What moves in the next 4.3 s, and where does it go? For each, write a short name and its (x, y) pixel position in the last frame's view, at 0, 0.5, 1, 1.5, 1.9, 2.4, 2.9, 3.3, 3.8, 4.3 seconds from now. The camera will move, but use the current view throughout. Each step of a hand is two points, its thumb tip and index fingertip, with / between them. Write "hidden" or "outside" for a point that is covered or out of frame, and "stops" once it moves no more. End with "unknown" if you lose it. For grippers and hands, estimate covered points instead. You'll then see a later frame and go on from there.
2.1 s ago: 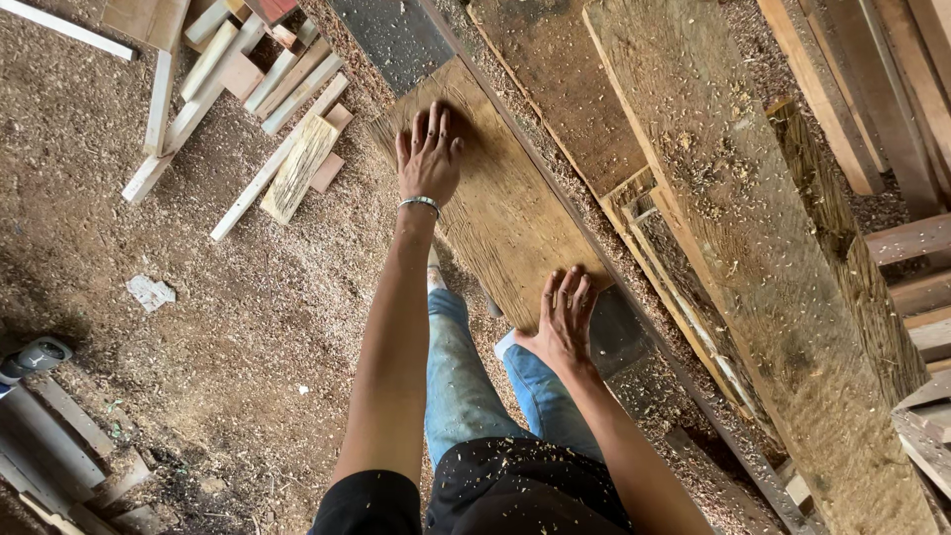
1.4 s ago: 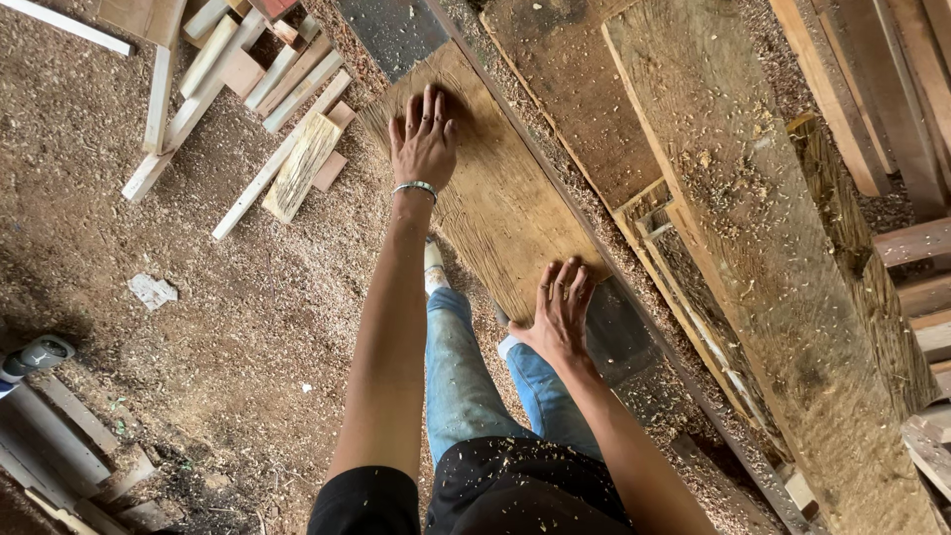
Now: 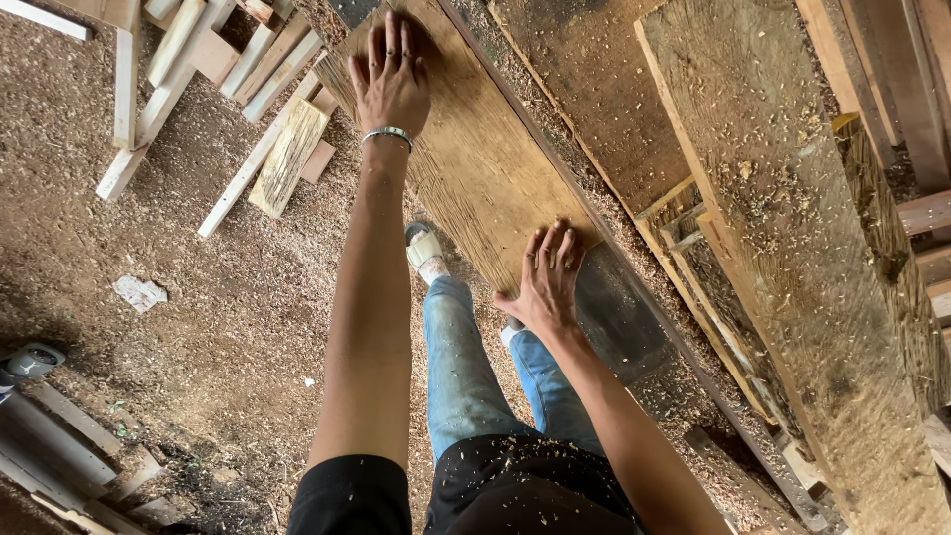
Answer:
short wide wooden board: (458, 141) (456, 128) (461, 125) (455, 128) (456, 128) (460, 116) (462, 127) (467, 132) (466, 133) (460, 137)
left hand: (419, 67)/(402, 23) (416, 41)/outside (425, 35)/outside (408, 110)/(377, 69) (383, 190)/(389, 192) (404, 339)/(415, 351) (413, 341)/(418, 352) (385, 187)/(380, 156) (431, 71)/(388, 15) (416, 59)/(379, 6)
right hand: (496, 297)/(543, 230) (488, 284)/(539, 221) (483, 279)/(537, 211) (481, 257)/(529, 201) (473, 258)/(524, 200) (465, 244)/(519, 184) (460, 235)/(515, 177) (459, 223)/(511, 167) (452, 218)/(512, 160) (451, 193)/(498, 136)

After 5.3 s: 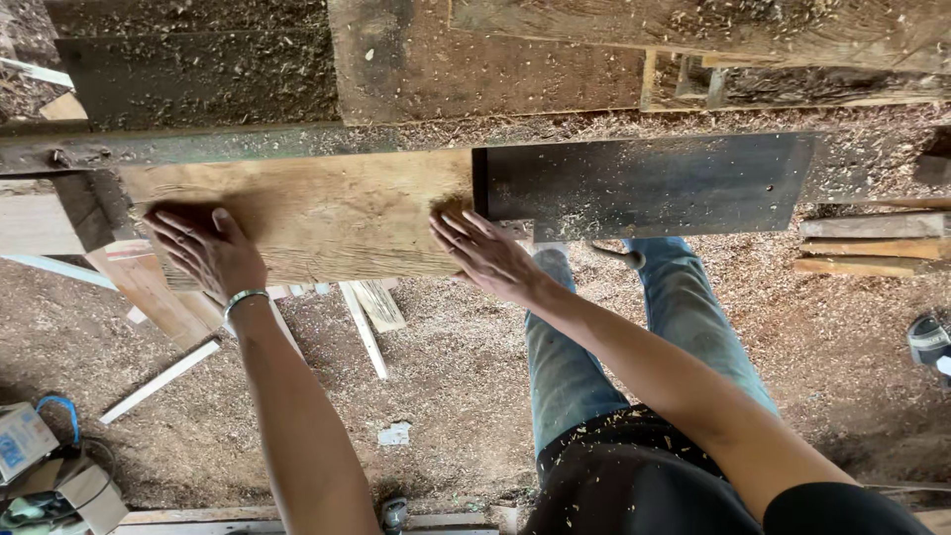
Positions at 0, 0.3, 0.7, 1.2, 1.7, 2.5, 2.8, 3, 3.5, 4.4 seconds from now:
short wide wooden board: (305, 218) (279, 221) (267, 222) (350, 280) (488, 272) (563, 291) (779, 274) (800, 293) (684, 298) (891, 298)
left hand: (216, 208)/(150, 216) (196, 218)/(139, 233) (222, 265)/(253, 271) (159, 312)/(170, 319) (328, 301)/(322, 280) (413, 363)/(380, 344) (777, 392)/(778, 370) (902, 396)/outside (545, 300)/(482, 292) (771, 303)/(838, 295)
right hand: (449, 280)/(433, 229) (430, 276)/(410, 232) (412, 256)/(381, 235) (485, 274)/(477, 245) (653, 252)/(629, 238) (759, 243)/(730, 207) outside/(847, 203) outside/(941, 227) (839, 306)/(827, 293) outside

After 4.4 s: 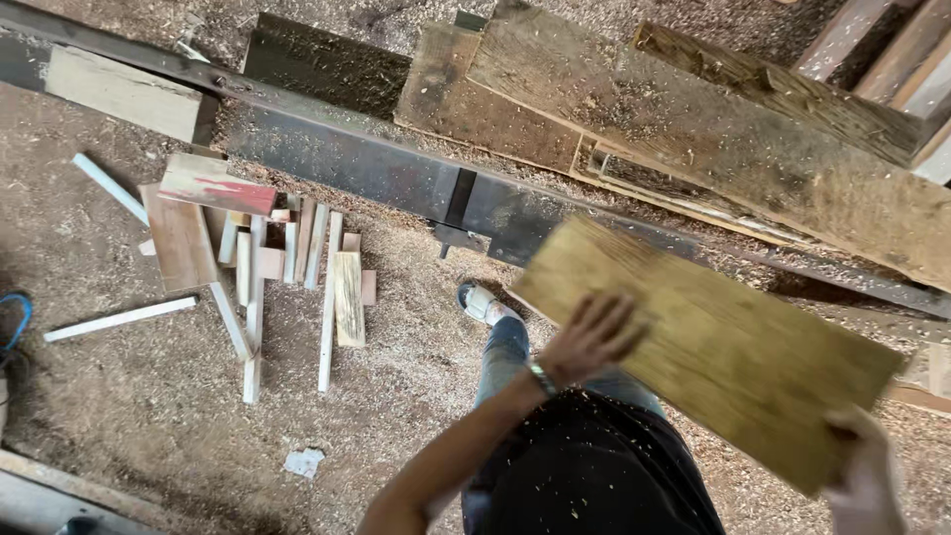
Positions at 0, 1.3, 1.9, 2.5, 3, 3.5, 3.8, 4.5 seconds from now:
short wide wooden board: (701, 351) (566, 251) (550, 244) (540, 245) (533, 243) (528, 239) (521, 235) (517, 233)
left hand: (626, 335)/(653, 318) (548, 308)/(544, 254) (519, 294)/(535, 249) (553, 243)/(518, 218) (553, 231)/(503, 207) (534, 224)/(495, 198) (531, 220)/(490, 191) (449, 225)/(430, 215)
right hand: (820, 414)/(823, 409) (615, 322)/(611, 268) (607, 327)/(597, 265) (595, 323)/(586, 264) (590, 316)/(581, 261) (579, 313)/(572, 258) (571, 308)/(564, 254) (566, 305)/(560, 252)

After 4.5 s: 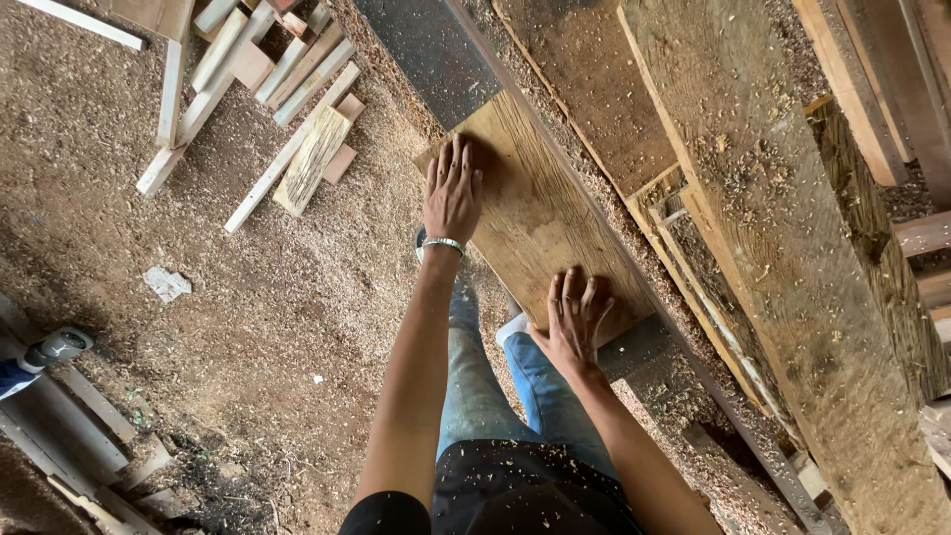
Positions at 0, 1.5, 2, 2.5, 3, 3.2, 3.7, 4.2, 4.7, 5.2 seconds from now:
short wide wooden board: (535, 229) (522, 208) (520, 209) (522, 207) (514, 200) (513, 199) (509, 192) (500, 187) (495, 180) (490, 177)
left hand: (476, 171)/(464, 145) (475, 151)/(452, 123) (476, 151)/(453, 119) (478, 147)/(452, 116) (473, 140)/(445, 112) (472, 137)/(443, 109) (464, 132)/(438, 105) (460, 140)/(430, 102) (441, 123)/(423, 95) (434, 117)/(418, 90)
right hand: (527, 327)/(559, 277) (549, 313)/(572, 263) (575, 314)/(606, 299) (601, 299)/(608, 318) (597, 292)/(605, 312) (596, 290)/(605, 311) (595, 284)/(600, 309) (587, 279)/(596, 305) (582, 276)/(588, 304) (578, 272)/(582, 303)

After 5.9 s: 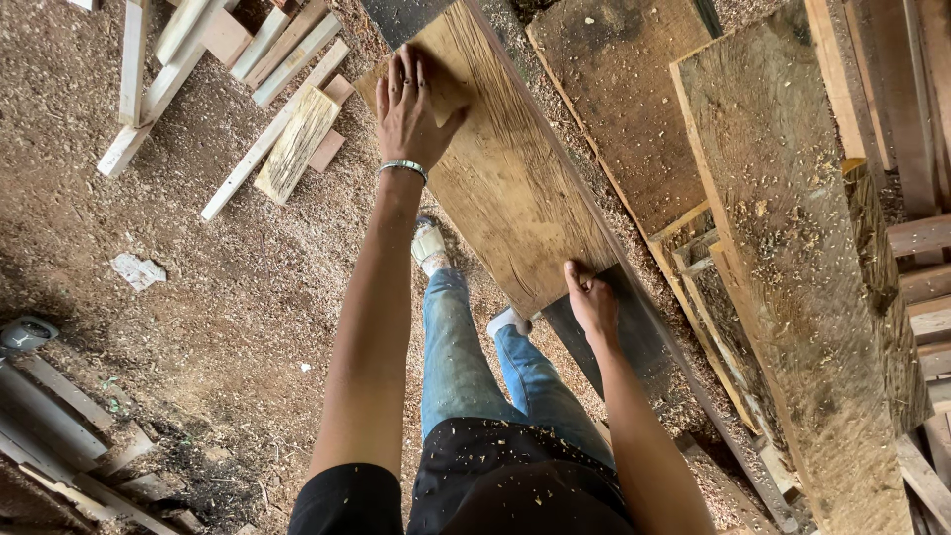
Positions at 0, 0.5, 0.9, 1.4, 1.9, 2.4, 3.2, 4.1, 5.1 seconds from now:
short wide wooden board: (487, 159) (482, 150) (481, 141) (486, 137) (486, 139) (493, 137) (496, 143) (487, 130) (467, 96)
left hand: (467, 113)/(413, 55) (447, 80)/(410, 53) (445, 69)/(411, 43) (454, 64)/(417, 34) (472, 102)/(416, 25) (477, 94)/(414, 25) (482, 89)/(417, 19) (468, 68)/outside (438, 34)/outside
right hand: (571, 265)/(575, 297) (569, 259)/(573, 292) (566, 254)/(570, 289) (568, 251)/(572, 282) (567, 250)/(571, 286) (497, 293)/(518, 261) (507, 282)/(522, 250) (483, 267)/(509, 235) (477, 238)/(496, 209)

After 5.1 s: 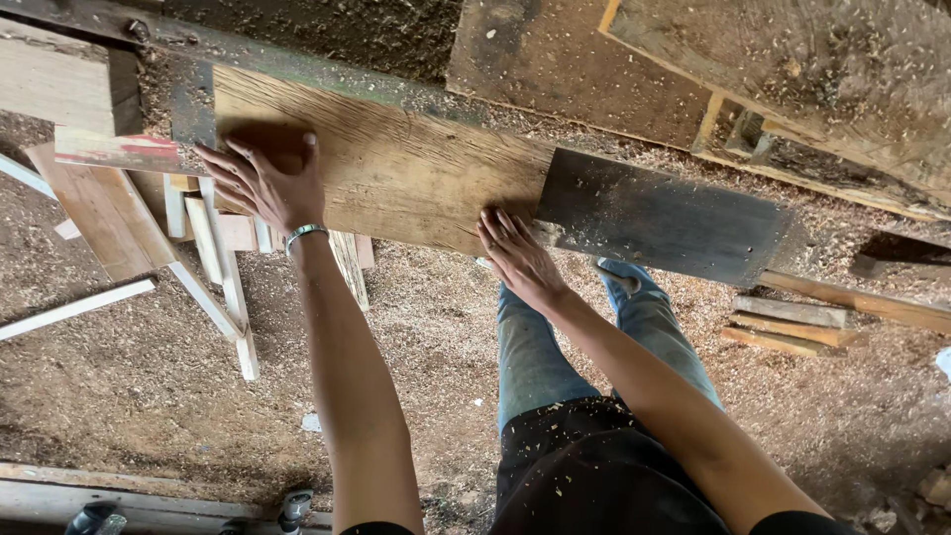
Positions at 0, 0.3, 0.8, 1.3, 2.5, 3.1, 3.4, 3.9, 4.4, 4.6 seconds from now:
short wide wooden board: (379, 163) (365, 163) (341, 153) (326, 154) (658, 321) (796, 405) (823, 411) (830, 402) outside outside
left hand: (316, 141)/(218, 142) (300, 143)/(203, 139) (278, 129)/(177, 124) (342, 214)/(361, 223) (463, 278)/(451, 297) (667, 456)/(639, 395) (718, 479)/(668, 405) (554, 272)/(559, 305) (587, 253)/(626, 242) (558, 257)/(605, 237)
right hand: (488, 255)/(480, 224) (476, 253)/(468, 223) (463, 248)/(443, 218) (499, 312)/(490, 294) (885, 320)/(855, 335) (904, 385)/(882, 377) (919, 401)/(901, 371) outside outside outside

